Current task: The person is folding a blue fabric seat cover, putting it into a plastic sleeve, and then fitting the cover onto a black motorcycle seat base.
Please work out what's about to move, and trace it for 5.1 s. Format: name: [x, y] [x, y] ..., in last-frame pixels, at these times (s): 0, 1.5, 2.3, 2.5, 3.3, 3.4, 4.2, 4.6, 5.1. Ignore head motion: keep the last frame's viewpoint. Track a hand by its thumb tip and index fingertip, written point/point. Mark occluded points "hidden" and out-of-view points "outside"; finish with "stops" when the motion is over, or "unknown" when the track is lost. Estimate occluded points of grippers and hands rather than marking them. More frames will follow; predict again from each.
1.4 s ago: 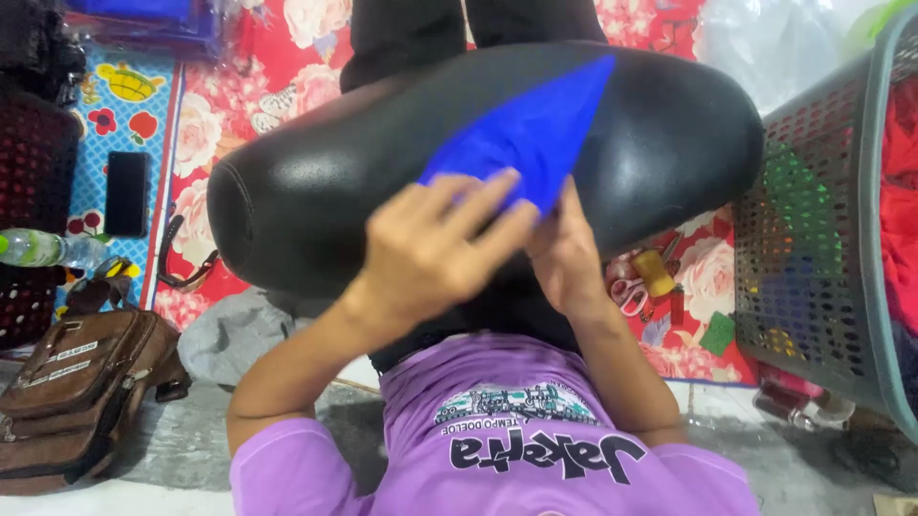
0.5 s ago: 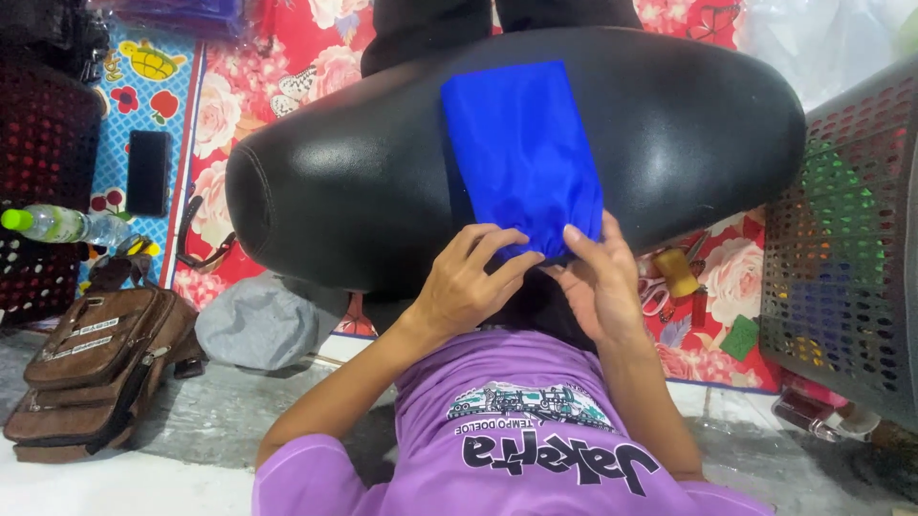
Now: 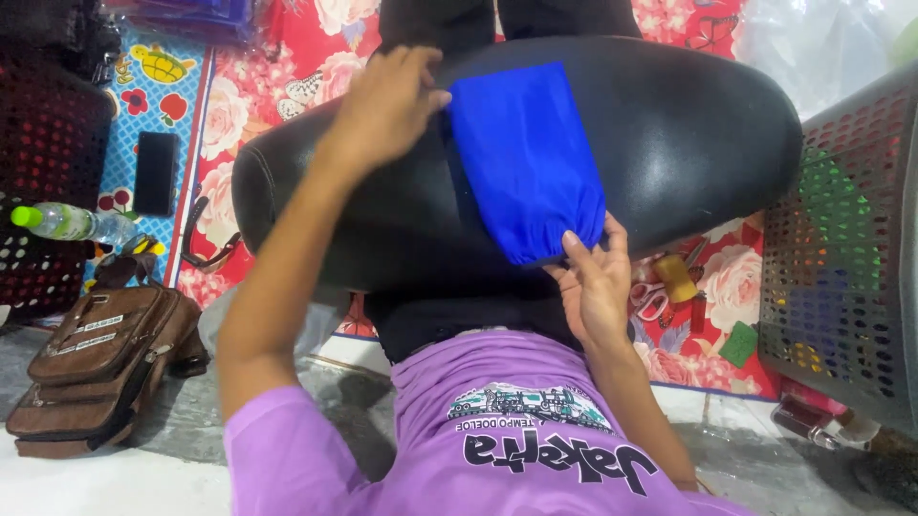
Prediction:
left hand: [439, 97]/[435, 56] [455, 82]/[447, 73] [457, 83]/[440, 78] [449, 79]/[448, 70] [570, 223]/[590, 199] [570, 223]/[590, 200] [562, 203]/[587, 190] [549, 148]/[572, 119] [527, 93]/[545, 61]
right hand: [572, 241]/[592, 207] [570, 237]/[588, 207] [571, 237]/[590, 208] [572, 236]/[590, 207] [573, 234]/[595, 212] [574, 235]/[594, 213] [504, 274]/[515, 241] stops

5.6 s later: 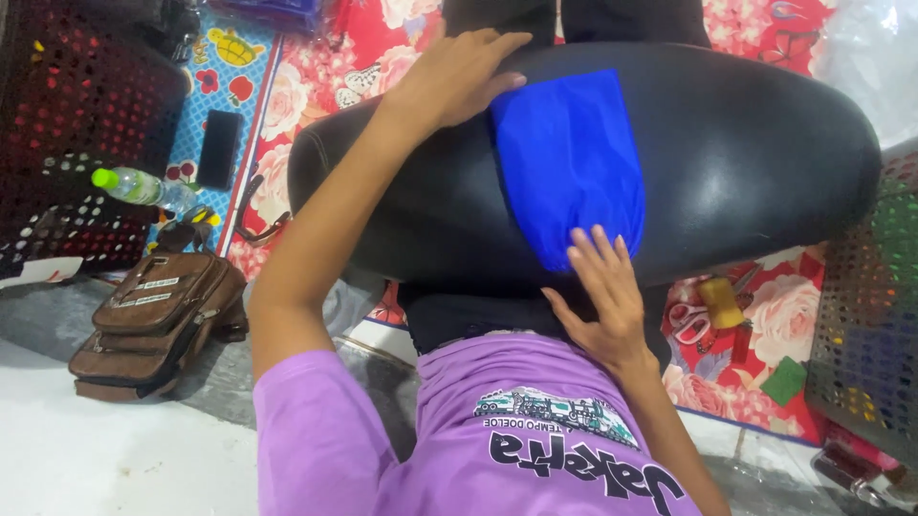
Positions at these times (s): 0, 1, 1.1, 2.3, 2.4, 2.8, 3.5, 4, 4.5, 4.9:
black motorcycle seat: [581, 168] [560, 188] [562, 190] [567, 169] stops
clear plastic sleeve: hidden hidden hidden hidden hidden hidden [888, 70] outside [437, 112] [410, 124]
left hand: [514, 77]/[521, 32] [289, 153]/[314, 150] [290, 155]/[317, 152] [500, 92]/[493, 67] [494, 93]/[482, 65] [500, 81]/[486, 50] [500, 78]/[485, 48] [404, 87]/[381, 36] [355, 129]/[318, 73] [330, 152]/[293, 105]
right hand: [550, 290]/[570, 249] [881, 208]/[879, 224] [886, 217]/[894, 236] [845, 62]/[864, 39] [837, 81]/[858, 57] [793, 97]/[867, 72] [862, 40]/[868, 37] [524, 25]/[527, 2] [381, 179]/[381, 114] [440, 79]/[435, 15]

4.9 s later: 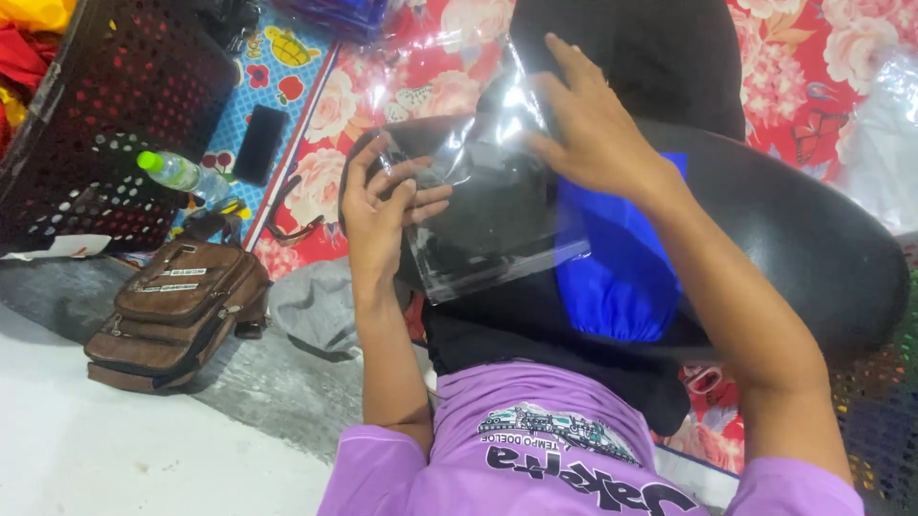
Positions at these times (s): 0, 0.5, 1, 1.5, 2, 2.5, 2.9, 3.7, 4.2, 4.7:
blue fabric seat cover: [620, 248] [620, 248] [620, 248] [620, 248] [620, 248] [627, 240] [636, 248] [671, 289] [669, 293] [631, 344]
clear plastic sleeve: [476, 172] [465, 208] [479, 190] [475, 184] [480, 190] stops
left hand: [407, 188]/[380, 141] [408, 212]/[374, 173] [434, 240]/[402, 199] [440, 243]/[401, 193] [426, 227]/[376, 192] [588, 301]/[567, 273] [629, 290]/[600, 292] [680, 342]/[656, 341] [637, 330]/[617, 351] [571, 336]/[585, 296]
right hand: [521, 144]/[528, 90] [498, 122]/[493, 107] [514, 103]/[506, 97] [522, 118]/[517, 87] [704, 295]/[739, 271] [658, 329]/[690, 310] [665, 330]/[693, 322] [703, 355]/[677, 342] [705, 347]/[694, 333] [689, 409]/[702, 372]

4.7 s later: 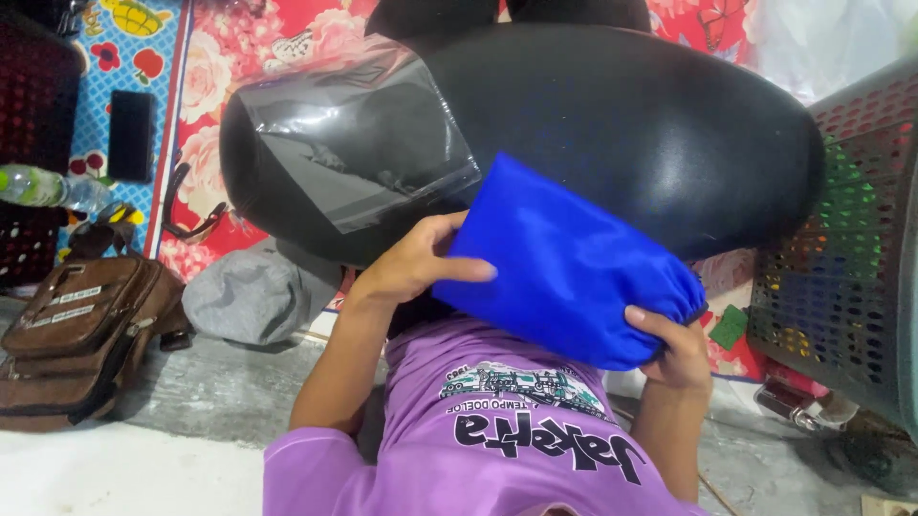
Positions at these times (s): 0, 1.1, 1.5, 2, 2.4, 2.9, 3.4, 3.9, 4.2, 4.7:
blue fabric seat cover: [567, 267] [593, 233] [569, 243] [491, 270] [485, 257] [498, 224] [491, 214] [475, 209] [478, 207] [455, 193]
clear plastic sleeve: [361, 132] [372, 126] [365, 115] [369, 114] [371, 115] [373, 120] [376, 122] [378, 122] [374, 120] [370, 126]
left hand: [490, 276]/[504, 229] [409, 218]/[392, 176] [380, 179]/[374, 173] [380, 166]/[378, 167] [379, 169]/[379, 166] [386, 176]/[387, 173] [392, 177]/[393, 171] [366, 238]/[342, 186] [351, 217]/[339, 203] [347, 205]/[342, 216]
right hand: [637, 317]/[646, 277] [642, 292]/[658, 255] [621, 297]/[627, 268] [541, 303]/[550, 263] [536, 290]/[548, 257] [545, 264]/[562, 235] [530, 263]/[548, 232] [522, 262]/[540, 234] [527, 259]/[544, 235] [502, 245]/[519, 219]

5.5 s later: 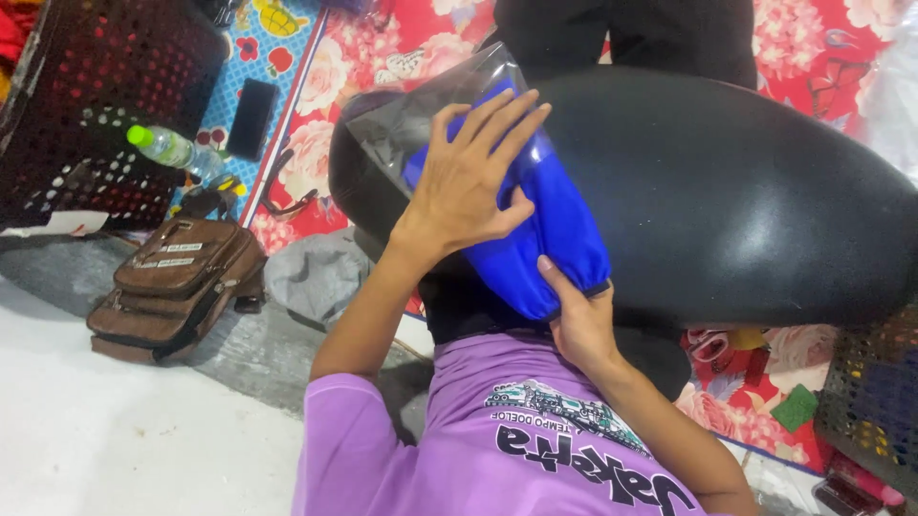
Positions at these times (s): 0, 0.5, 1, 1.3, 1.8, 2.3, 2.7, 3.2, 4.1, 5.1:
blue fabric seat cover: [516, 208] [513, 220] [502, 229] [502, 231] [496, 235] [494, 238] [499, 238] [519, 227] [515, 181] [612, 252]
clear plastic sleeve: [448, 132] [464, 139] [470, 158] [474, 165] [462, 165] [460, 165] [459, 168] [462, 166] [458, 140] [573, 191]
left hand: [522, 188]/[546, 104] [527, 149]/[549, 116] [518, 118]/[537, 85] [495, 149]/[534, 108] [507, 121]/[509, 121] [511, 117]/[513, 116] [506, 118]/[512, 128] [541, 144]/[570, 119] [543, 189]/[559, 168] [667, 304]/[688, 285]
right hand: [548, 266]/[551, 242] [537, 284]/[535, 256] [536, 329]/[533, 255] [532, 333]/[533, 255] [512, 332]/[525, 259] [514, 331]/[517, 263] [515, 323]/[526, 257] [561, 272]/[560, 255] [556, 237]/[575, 208] [653, 327]/[669, 304]

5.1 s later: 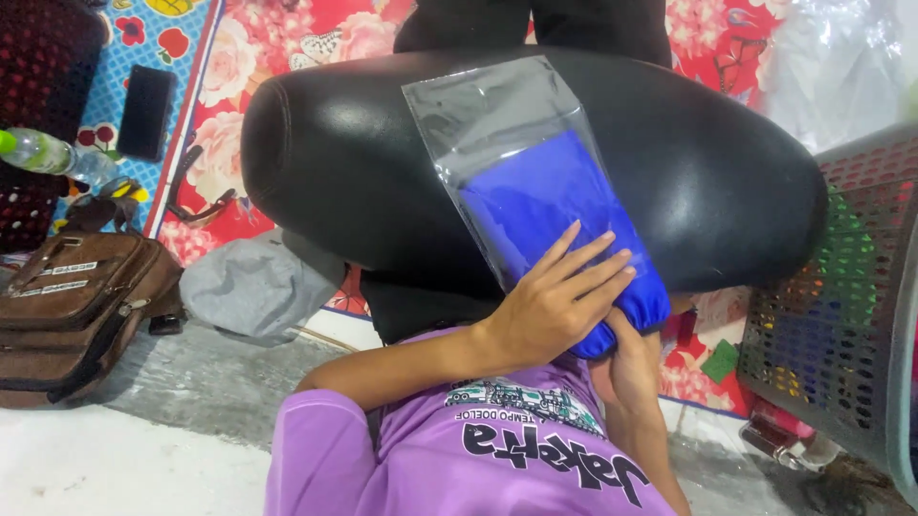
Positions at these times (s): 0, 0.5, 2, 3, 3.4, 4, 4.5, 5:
blue fabric seat cover: [562, 236] [538, 182] [523, 160] [543, 148] [629, 136] [604, 158] [606, 160] [625, 158]
clear plastic sleeve: [519, 179] [525, 162] [525, 169] [548, 167] [621, 153] [602, 170] [603, 172] [616, 172]
left hand: [616, 288]/[635, 268] [624, 290]/[637, 269] [611, 276]/[627, 262] [557, 239]/[519, 230] [564, 242]/[551, 218] [548, 271]/[531, 273] [547, 275]/[533, 276] [568, 271]/[555, 261]
right hand: [605, 308]/[618, 284] [605, 261]/[614, 246] [609, 217]/[600, 221] [611, 231]/[602, 223] [634, 257]/[642, 242] [637, 254]/[623, 239] [645, 268]/[628, 245] [693, 320]/[701, 323]

